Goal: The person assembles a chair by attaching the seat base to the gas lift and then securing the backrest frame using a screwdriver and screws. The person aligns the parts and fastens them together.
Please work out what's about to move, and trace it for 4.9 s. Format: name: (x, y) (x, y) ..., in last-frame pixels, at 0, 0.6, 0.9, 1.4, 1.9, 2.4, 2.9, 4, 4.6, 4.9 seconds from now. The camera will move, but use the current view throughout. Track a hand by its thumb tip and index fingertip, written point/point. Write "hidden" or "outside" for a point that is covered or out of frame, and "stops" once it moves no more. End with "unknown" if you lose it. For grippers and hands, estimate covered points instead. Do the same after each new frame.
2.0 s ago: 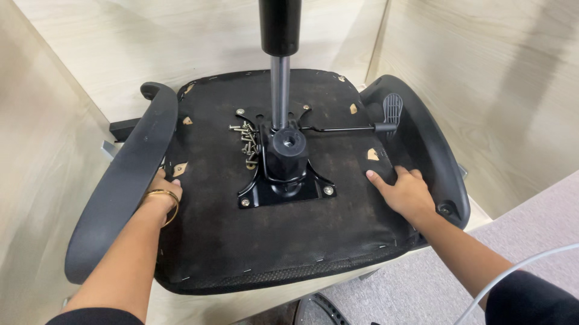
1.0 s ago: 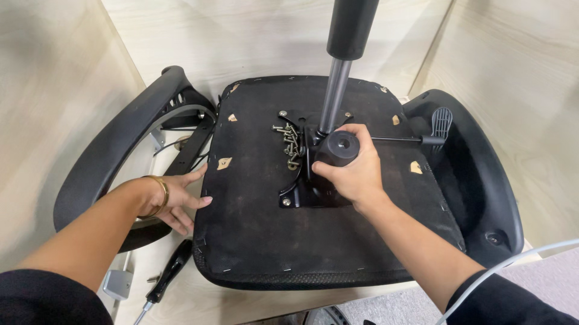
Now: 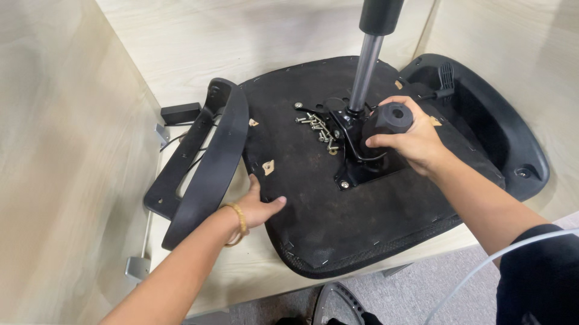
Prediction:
black chair seat with gas lift: (362, 164) (366, 167) (366, 164) (360, 162) (360, 162) (360, 162) (360, 162) (360, 162) (368, 155) (367, 154)
black loop armrest with grey trim: (204, 162) (200, 161) (163, 148) (157, 152) (161, 150) (156, 158) (175, 172) (167, 152) stops
left hand: (287, 200)/(252, 173) (226, 164)/(209, 115) (135, 125)/(128, 91) (134, 139)/(133, 122) (155, 127)/(147, 84) (114, 121)/(103, 110) (112, 153)/(119, 125) (286, 208)/(262, 191) (279, 187)/(280, 203) (279, 192)/(248, 198)
right hand: (371, 145)/(379, 108) (372, 145)/(381, 108) (371, 147)/(382, 110) (370, 146)/(384, 109) (365, 141)/(404, 103) (368, 138)/(397, 109) (367, 139)/(395, 109) (386, 171)/(407, 143) (432, 192)/(438, 179) (444, 177)/(452, 166)

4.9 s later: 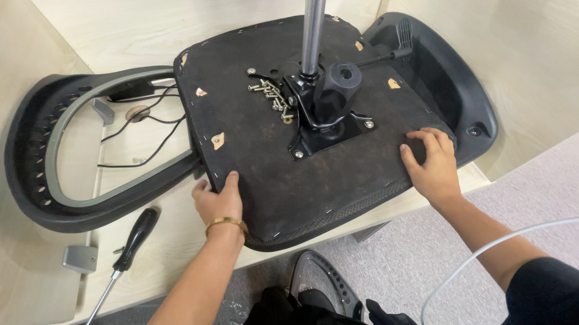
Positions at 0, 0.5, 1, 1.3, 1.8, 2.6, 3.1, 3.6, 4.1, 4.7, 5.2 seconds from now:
black chair seat with gas lift: (311, 129) (311, 132) (306, 131) (305, 128) (306, 126) (309, 128) (312, 125) (314, 128) (310, 131) (304, 114) (319, 125)
left hand: (234, 174)/(204, 182) (294, 92)/(272, 75) outside/(328, 6) (340, 8)/(329, 18) (332, 8)/(318, 14) (338, 5)/(325, 15) (338, 7)/(326, 17) (331, 6)/(314, 13) (338, 7)/(324, 15) outside/(320, 5) (283, 67)/(265, 53)
right hand: (403, 148)/(411, 136) (412, 139)/(439, 123) (395, 129)/(430, 114) (401, 119)/(426, 130) (405, 124)/(424, 128) (407, 67)/(409, 80) (393, 60)/(381, 64) (400, 54)/(388, 60) (401, 60)/(387, 66) (402, 80)/(393, 91) (368, 88)/(385, 77)

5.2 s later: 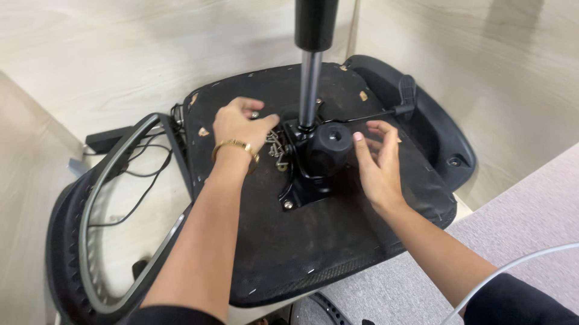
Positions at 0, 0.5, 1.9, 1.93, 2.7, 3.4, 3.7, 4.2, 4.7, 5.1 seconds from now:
black-handled screwdriver: (139, 269) (139, 269) (184, 284) (186, 282) (187, 266) stops
brass-coloured bolt: hidden hidden outside outside outside outside outside (263, 180) (286, 161) (286, 161)
left hand: (274, 119)/(256, 106) (202, 244)/(180, 228) (183, 255)/(182, 222) (181, 256)/(182, 225) outside/(86, 318) outside/(95, 319) (134, 322)/(111, 312) (249, 178)/(245, 169) (229, 217)/(235, 204) outside
right hand: (356, 139)/(371, 127) (294, 168)/(307, 154) (192, 310)/(182, 296) (193, 309)/(182, 293) (156, 308)/(140, 291) (172, 311)/(151, 294) (146, 317)/(130, 297) (255, 197)/(257, 178) (244, 232)/(236, 224) outside

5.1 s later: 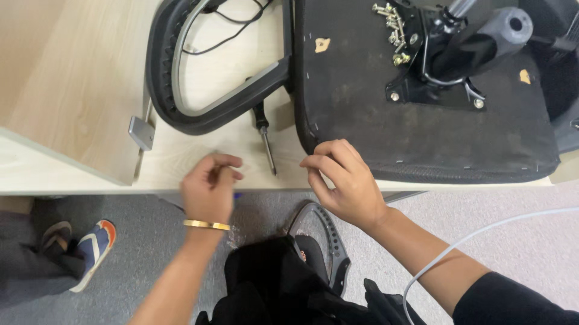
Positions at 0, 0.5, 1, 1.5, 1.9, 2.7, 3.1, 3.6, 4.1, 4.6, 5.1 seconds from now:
black chair seat with gas lift: (425, 70) (425, 70) (425, 70) (425, 70) (425, 70) (425, 70) (428, 63) (426, 78) (433, 83) (430, 79) (426, 76)
black loop armrest with grey trim: (222, 50) (222, 50) (222, 50) (222, 50) (222, 50) (222, 50) (232, 36) (237, 30) (234, 40) (219, 45) (223, 31)
black-handled screwdriver: (261, 122) (261, 122) (261, 122) (273, 122) (293, 217) (361, 169) (361, 121) (358, 108) (325, 103) (334, 98) (336, 98)
left hand: (226, 166)/(239, 161) (196, 226)/(204, 217) (290, 173)/(284, 172) (282, 146)/(271, 150) (281, 254)/(286, 259) (276, 125)/(267, 113) (284, 93)/(273, 65) (283, 82)/(277, 68) (283, 92)/(274, 75) (278, 88)/(268, 75) (269, 70)/(267, 59)
right hand: (310, 169)/(306, 162) (294, 276)/(291, 271) (319, 266)/(316, 247) (326, 270)/(318, 255) (329, 236)/(323, 219) (327, 161)/(337, 176) (314, 135)/(326, 102) (306, 129)/(331, 100) (307, 142)/(272, 91) (309, 125)/(288, 65) (310, 122)/(290, 73)

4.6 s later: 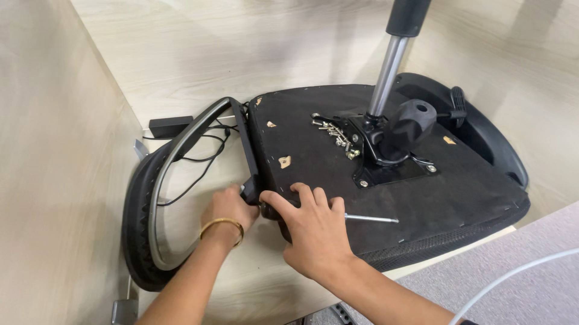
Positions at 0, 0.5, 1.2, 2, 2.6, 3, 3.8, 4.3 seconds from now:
black loop armrest with grey trim: (190, 190) (193, 176) (195, 167) (233, 191) (241, 172) (246, 175) (240, 181) (238, 177)
black-handled screwdriver: (317, 215) (319, 217) (320, 226) (326, 230) (334, 233) (339, 229) (474, 180) (420, 164)
left hand: (255, 211)/(241, 202) (243, 198)/(238, 188) (186, 183)/(184, 179) (252, 220)/(250, 206) (263, 192)/(261, 186) (253, 153)/(265, 170) (267, 156)/(272, 165) (276, 144)/(269, 151)
right hand: (299, 242)/(264, 195) (298, 239)/(267, 201) (297, 239)/(271, 216) (309, 243)/(286, 225) (300, 246)/(305, 232) (296, 240)/(312, 226) (446, 144)/(446, 147) (405, 137)/(393, 133)

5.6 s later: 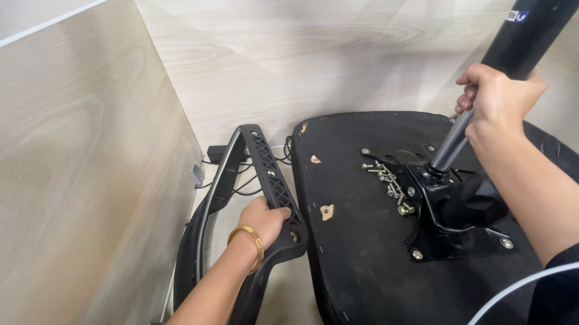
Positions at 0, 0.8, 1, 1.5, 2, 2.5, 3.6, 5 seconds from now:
black chair seat with gas lift: (443, 221) (437, 214) (438, 214) (437, 214) (440, 218) (443, 215) (421, 226) (421, 226)
black loop armrest with grey trim: (237, 235) (230, 227) (229, 224) (245, 215) (289, 222) (266, 230) (242, 217) (167, 228)
black-handled screwdriver: (489, 229) (489, 229) (489, 229) (489, 229) (489, 229) (489, 229) (489, 229) (492, 259)
left hand: (287, 213)/(278, 213) (285, 221)/(279, 219) (280, 212)/(268, 220) (262, 177)/(263, 194) (308, 188)/(299, 211) (322, 219)/(304, 222) (270, 172)/(263, 175) (320, 215)/(314, 195)
right hand: (465, 76)/(490, 71) (466, 78)/(487, 76) (465, 80)/(487, 76) (457, 82)/(480, 77) (458, 83)/(484, 77) (452, 84)/(474, 77) (557, 170)/(570, 160) (474, 251)/(492, 245)

